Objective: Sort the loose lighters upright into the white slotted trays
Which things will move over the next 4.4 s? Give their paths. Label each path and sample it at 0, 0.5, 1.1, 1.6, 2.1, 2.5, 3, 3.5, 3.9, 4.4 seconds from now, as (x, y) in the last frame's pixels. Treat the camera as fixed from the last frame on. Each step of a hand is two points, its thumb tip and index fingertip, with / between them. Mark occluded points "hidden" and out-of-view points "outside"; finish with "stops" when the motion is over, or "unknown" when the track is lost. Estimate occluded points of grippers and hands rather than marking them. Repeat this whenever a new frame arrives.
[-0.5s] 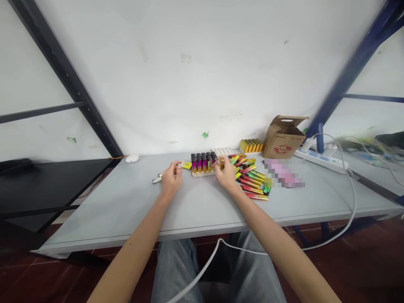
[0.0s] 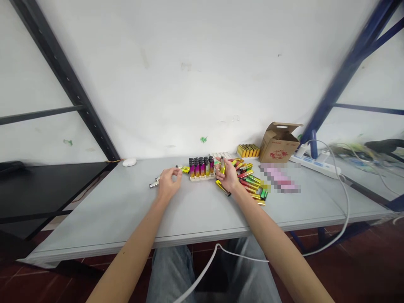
yellow and silver lighter: (223, 166) (219, 167) (221, 169) (217, 173) (216, 170) (221, 169) (220, 168) (223, 170) (216, 167) (212, 169)
left hand: (180, 173)/(181, 172) (190, 182)/(186, 164) (186, 177)/(184, 169) (184, 175)/(184, 170) (178, 169)/(177, 162) (179, 170)/(184, 171) (180, 171)/(184, 176) (180, 171)/(184, 176) (180, 171)/(184, 176) (188, 183)/(187, 170)
right hand: (221, 160)/(218, 160) (222, 159)/(215, 159) (218, 158)/(216, 163) (216, 158)/(209, 164) (219, 156)/(212, 163) (221, 160)/(222, 170) (220, 161)/(220, 170) (226, 158)/(222, 166) (214, 163)/(215, 161) (214, 166)/(214, 161)

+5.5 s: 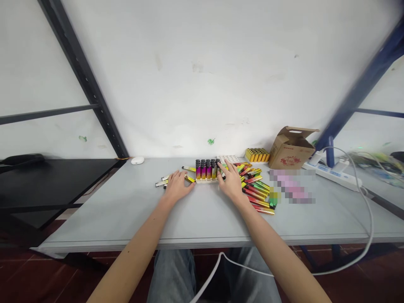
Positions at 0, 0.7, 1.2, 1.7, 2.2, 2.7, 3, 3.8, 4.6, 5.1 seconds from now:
yellow and silver lighter: (189, 178) (206, 180) (221, 174) (223, 173) (226, 173) (226, 173) (222, 173) (201, 175) (200, 173) (198, 171)
left hand: (193, 183)/(189, 175) (207, 192)/(204, 167) (199, 179)/(194, 164) (194, 174)/(196, 171) (192, 172)/(194, 175) (191, 173)/(194, 177) (191, 172)/(194, 176) (186, 176)/(191, 175) (189, 175)/(193, 168) (187, 177)/(189, 173)
right hand: (220, 172)/(218, 163) (205, 181)/(203, 178) (225, 163)/(217, 170) (225, 165)/(225, 175) (226, 165)/(226, 175) (227, 165)/(225, 174) (224, 164)/(217, 166) (200, 177)/(199, 172) (200, 175)/(197, 171) (203, 179)/(204, 163)

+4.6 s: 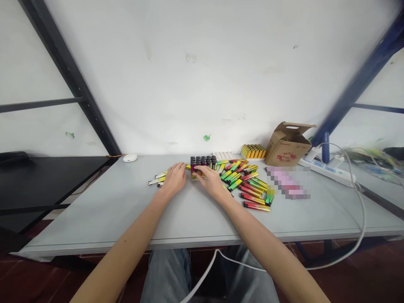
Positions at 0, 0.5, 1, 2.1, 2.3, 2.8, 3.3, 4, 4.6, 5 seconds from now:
yellow and silver lighter: (187, 167) (183, 172) (182, 167) (213, 166) (216, 167) (214, 168) (213, 169) (216, 166) stops
left hand: (183, 172)/(188, 166) (182, 175)/(184, 170) (181, 169)/(184, 165) (185, 165)/(185, 159) (192, 174)/(188, 157) (191, 174)/(194, 161) (192, 173)/(194, 160) (197, 179)/(197, 161) (193, 176)/(196, 160) (193, 176)/(196, 160)
right hand: (195, 173)/(192, 169) (198, 176)/(198, 161) (206, 175)/(201, 160) (210, 165)/(209, 163) (213, 167)/(214, 164) (212, 168)/(213, 165) (211, 167)/(212, 165) (217, 157)/(216, 168) stops

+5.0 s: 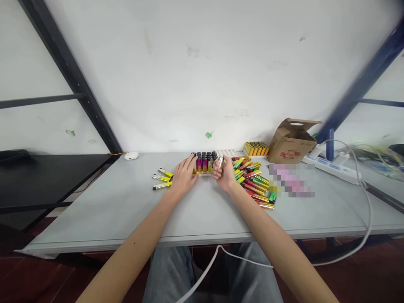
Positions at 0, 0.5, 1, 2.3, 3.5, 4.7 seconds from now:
yellow and silver lighter: (220, 164) (220, 164) (205, 166) (197, 167) stops
yellow and silver lighter: (166, 173) (166, 173) (166, 173) (177, 173) (199, 157) (218, 165)
left hand: (196, 173)/(198, 157) (196, 174)/(198, 156) (195, 173)/(193, 157) (184, 174)/(180, 168) (191, 164)/(194, 158) (197, 174)/(203, 158)
right hand: (221, 155)/(220, 165) (222, 156)/(220, 166) (204, 168)/(204, 164) (203, 173)/(202, 157) (207, 164)/(204, 162) (217, 158)/(214, 157)

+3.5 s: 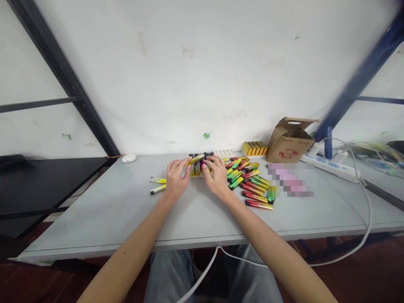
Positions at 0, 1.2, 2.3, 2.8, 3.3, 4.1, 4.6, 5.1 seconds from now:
yellow and silver lighter: (196, 159) (215, 166) (216, 168) (220, 166) (220, 167) (205, 168) (199, 169) (199, 168)
yellow and silver lighter: (158, 180) (158, 180) (158, 180) (158, 180) (158, 180) (158, 180) (158, 180) (172, 173)
yellow and silver lighter: (158, 189) (158, 189) (158, 189) (158, 189) (158, 189) (158, 189) (158, 189) (163, 180)
left hand: (189, 166)/(191, 159) (195, 175)/(200, 159) (192, 173)/(196, 158) (189, 173)/(197, 160) (186, 173)/(193, 160) (193, 178)/(190, 157) (189, 171)/(175, 165) (182, 167)/(180, 157)
right hand: (204, 166)/(201, 163) (215, 159)/(212, 158) (220, 156)/(217, 163) (225, 156)/(222, 163) (223, 157)/(222, 164) (203, 164)/(204, 162) (200, 170)/(199, 166) (204, 170)/(199, 161)

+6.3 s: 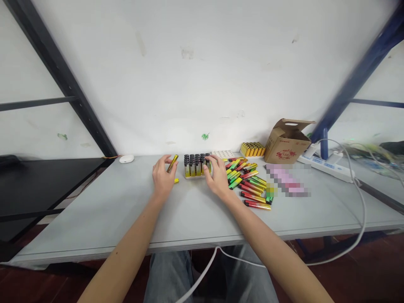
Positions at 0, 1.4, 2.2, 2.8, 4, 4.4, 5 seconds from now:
yellow and silver lighter: (172, 163) (205, 168) (212, 169) (216, 167) (214, 167) (210, 170) (204, 168)
left hand: (176, 163)/(172, 156) (192, 171)/(189, 158) (186, 168)/(188, 162) (192, 173)/(192, 163) (178, 169)/(181, 169) (178, 175)/(179, 172) (181, 175)/(182, 178)
right hand: (205, 167)/(204, 158) (202, 168)/(204, 167) (212, 159)/(206, 165) (216, 160)/(216, 170) (218, 158)/(214, 164) (213, 159)/(208, 161) (206, 165)/(205, 162)

